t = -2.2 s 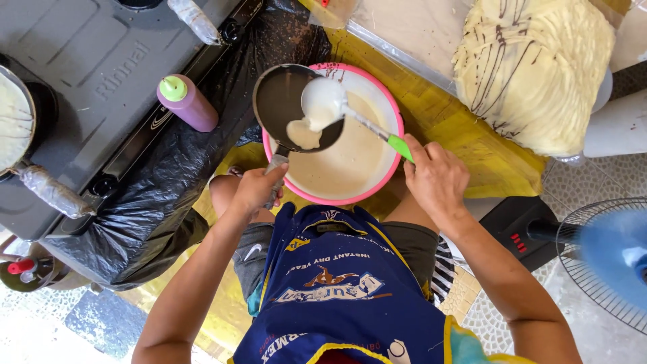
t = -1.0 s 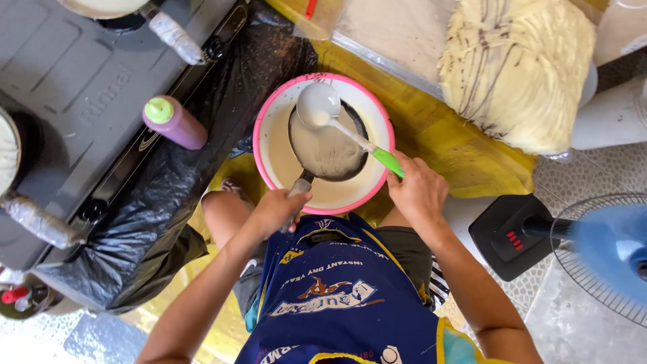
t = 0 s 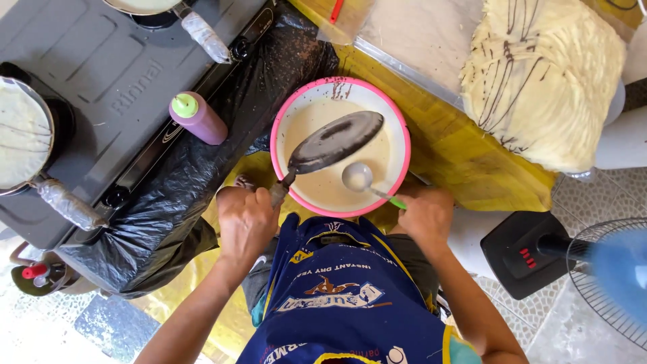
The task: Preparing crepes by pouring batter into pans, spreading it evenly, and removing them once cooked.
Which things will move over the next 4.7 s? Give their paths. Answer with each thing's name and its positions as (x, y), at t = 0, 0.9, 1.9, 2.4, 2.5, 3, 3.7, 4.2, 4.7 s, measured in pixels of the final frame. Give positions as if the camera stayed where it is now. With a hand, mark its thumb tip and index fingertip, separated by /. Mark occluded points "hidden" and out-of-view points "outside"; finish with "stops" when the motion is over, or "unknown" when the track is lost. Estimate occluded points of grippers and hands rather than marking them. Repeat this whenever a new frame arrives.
small black frying pan with wrapped handle: (336, 143) (340, 144) (35, 105) (10, 134) (20, 144) stops
small black frying pan with wrapped handle: (22, 135) (22, 135) (178, 10) (384, 82) (414, 82) (539, 18) outside (152, 175) (275, 166)
ladle with green handle: (376, 190) hidden (387, 211) stops
purple squeeze bottle with green cap: (199, 118) (199, 118) (199, 118) (199, 118) (199, 118) (199, 118) (199, 118) (205, 128) (317, 185)
left hand: (285, 202)/(263, 210) (289, 199)/(290, 205) (80, 181)/(105, 188) (22, 201)/(60, 191) (91, 216)/(51, 225) (209, 227)/(238, 241) (348, 184)/(333, 160) (206, 265)/(203, 266) (265, 246)/(264, 264)
right hand: (401, 211)/(397, 200) (275, 211)/(270, 198) (249, 120)/(219, 122) (428, 178)/(401, 163) (450, 172)/(426, 156) (556, 93)/(581, 59) (413, 92)/(414, 105) (203, 161)/(220, 114) (290, 210)/(294, 165)

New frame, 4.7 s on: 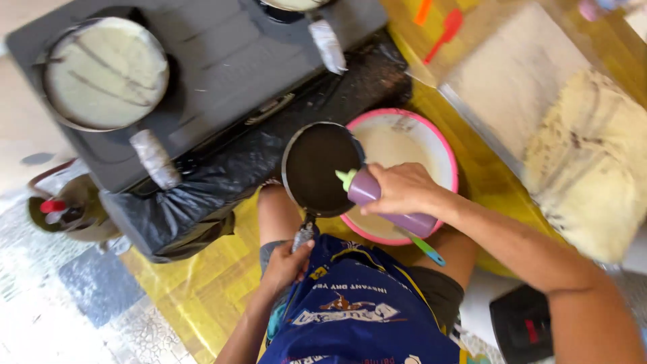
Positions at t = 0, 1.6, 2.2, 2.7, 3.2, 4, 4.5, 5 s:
small black frying pan with wrapped handle: (323, 170) (284, 152) (381, 162) (399, 164) (385, 149) (423, 181) (433, 177) (410, 167)
ladle with green handle: (423, 246) hidden (461, 213) (449, 198) (459, 176) (455, 190) (473, 194) (434, 221)
purple squeeze bottle with green cap: (389, 201) hidden (280, 117) stops
left hand: (312, 243)/(306, 261) (290, 253)/(286, 270) (344, 218)/(323, 221) (361, 204)/(351, 219) (348, 207)/(349, 226) (385, 216)/(372, 231) (383, 230)/(375, 242) (362, 210)/(337, 210)
right hand: (359, 217)/(368, 176) (385, 214)/(386, 205) (490, 238)/(494, 234) (489, 251)/(493, 231) (497, 229)/(503, 209) (480, 239)/(489, 221) (500, 249)/(512, 231) (456, 254)/(458, 240)

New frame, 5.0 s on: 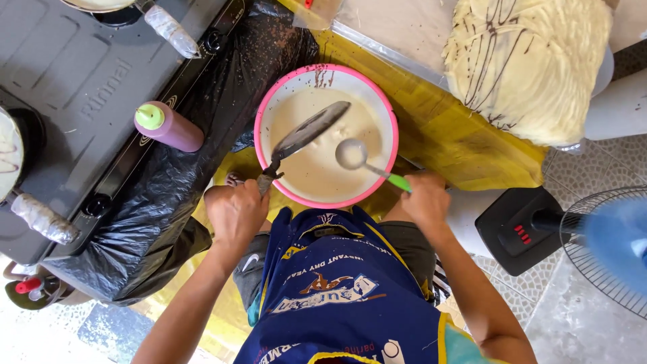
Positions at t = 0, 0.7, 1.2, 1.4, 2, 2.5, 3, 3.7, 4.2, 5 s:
small black frying pan with wrapped handle: (311, 129) (316, 142) (307, 134) (300, 142) outside outside outside stops
small black frying pan with wrapped handle: (99, 4) (99, 4) (99, 4) outside outside outside outside (147, 90) (65, 207) (327, 153)
ladle with green handle: (376, 170) (364, 190) (380, 196) stops
purple squeeze bottle with green cap: (169, 127) (169, 127) (169, 127) (169, 127) (169, 127) (169, 127) (169, 127) (180, 127) (187, 128) (381, 173)
left hand: (278, 191)/(251, 201) (278, 194)/(266, 204) (286, 190)/(268, 194) (291, 197)/(281, 205) (156, 19)/(177, 37) (149, 36)/(173, 43) (138, 36)/(191, 42) (286, 186)/(271, 172) (178, 278)/(182, 291) (320, 221)/(317, 232)
right hand: (404, 195)/(405, 180) (377, 204)/(372, 195) (228, 55)/(231, 46) (150, 9)/(157, 36) (384, 26)/(357, 21) (474, 88)/(465, 89) (544, 67)/(562, 28) (285, 175)/(274, 175) (176, 143)/(190, 98) (362, 185)/(385, 156)

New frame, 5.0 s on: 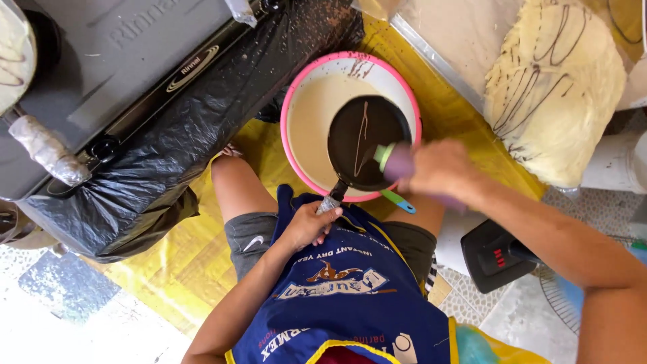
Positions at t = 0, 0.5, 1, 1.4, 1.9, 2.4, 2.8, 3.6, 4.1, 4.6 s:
small black frying pan with wrapped handle: (369, 143) (261, 94) (138, 112) (328, 129) (339, 117) (337, 102) (344, 100) (389, 138) (408, 136) (387, 106)
ladle with green handle: (396, 199) (396, 199) (390, 188) (385, 179) (424, 167) (411, 127) (421, 118) (411, 138) (432, 142) (438, 161)
purple squeeze bottle with green cap: (417, 174) (360, 87) (276, 84) (210, 81) stops
left hand: (341, 209)/(334, 219) (271, 211)/(266, 222) (230, 241)/(229, 244) (300, 199)/(286, 213) (305, 171)/(281, 179) (306, 156)/(302, 174) (312, 180)/(321, 194) (342, 185)/(332, 196) (346, 203)/(340, 214) (337, 181)/(331, 194)
right hand: (397, 182)/(422, 159) (336, 96)/(360, 72) (256, 126)/(286, 85) (401, 181)/(399, 184) (459, 193)/(459, 179) (449, 179)/(451, 156) (462, 171)/(460, 149) (434, 186)/(440, 166) (459, 193)/(467, 173) (477, 217)/(482, 201)

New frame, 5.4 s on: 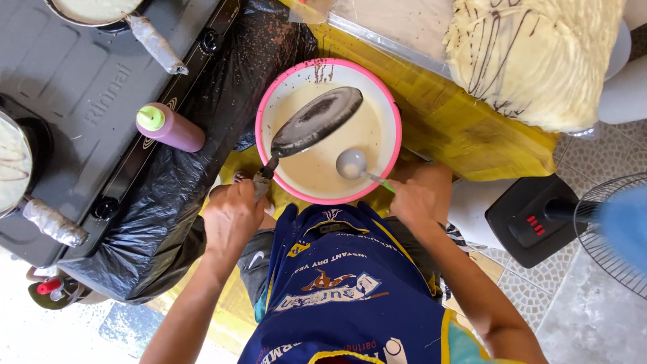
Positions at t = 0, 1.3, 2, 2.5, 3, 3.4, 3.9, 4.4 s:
small black frying pan with wrapped handle: (13, 164) outside (205, 34) (410, 62) outside outside outside (98, 171)
small black frying pan with wrapped handle: (316, 121) (290, 118) outside (3, 164) stops
ladle with green handle: (374, 178) (384, 194) stops
left hand: (268, 196)/(248, 201) (220, 185)/(222, 190) (45, 207)/(73, 204) (64, 261)/(106, 238) (223, 221)/(250, 227) (244, 214)/(260, 222) (302, 214)/(305, 215) (231, 222)/(224, 222)
right hand: (396, 197)/(388, 183) (14, 211)/(36, 224) (319, 142)/(290, 139) (454, 164)/(428, 149) (541, 60)/(567, 21) (563, 31)/outside (496, 5)/outside (226, 176)/(239, 186)

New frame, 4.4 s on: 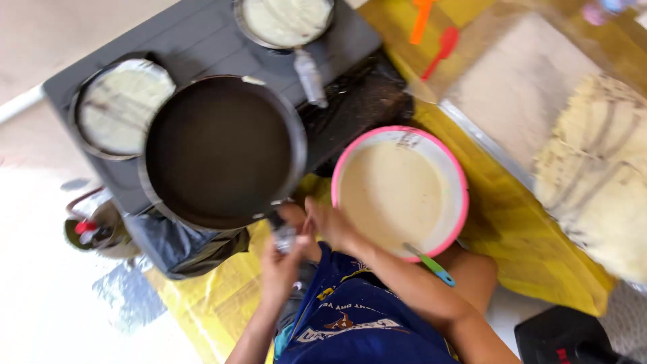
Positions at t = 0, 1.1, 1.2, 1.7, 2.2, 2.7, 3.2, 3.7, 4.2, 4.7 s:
small black frying pan with wrapped handle: (222, 152) (403, 208) (402, 202) (226, 144) (265, 129) (396, 147) (533, 333) (460, 200) (338, 158) (363, 178)
ladle with green handle: (430, 264) (430, 264) (430, 264) (430, 264) (430, 264) (430, 264) (430, 264) (430, 264) (430, 264) (427, 239)
purple squeeze bottle with green cap: hidden (447, 254) (461, 226) (342, 139) (308, 140) (280, 141) stops
red spatula: (441, 53) (441, 53) (441, 53) (441, 53) (442, 53) (498, 87) outside (524, 238) (431, 65) hidden
left hand: (304, 238)/(295, 234) (372, 278)/(356, 280) (370, 275)/(354, 277) (265, 247)/(256, 252) (293, 234)/(284, 234) (367, 225)/(353, 234) (469, 342)/(450, 334) (401, 281)/(385, 286) (331, 243)/(321, 251) (336, 241)/(317, 253)
right hand: (312, 195)/(313, 206) (433, 258)/(450, 236) (437, 245)/(462, 221) (330, 162)/(350, 128) (415, 81)/(424, 68) (495, 130)/(492, 116) outside (512, 268)/(510, 259) (431, 81)/(442, 53) (436, 247)/(442, 256)

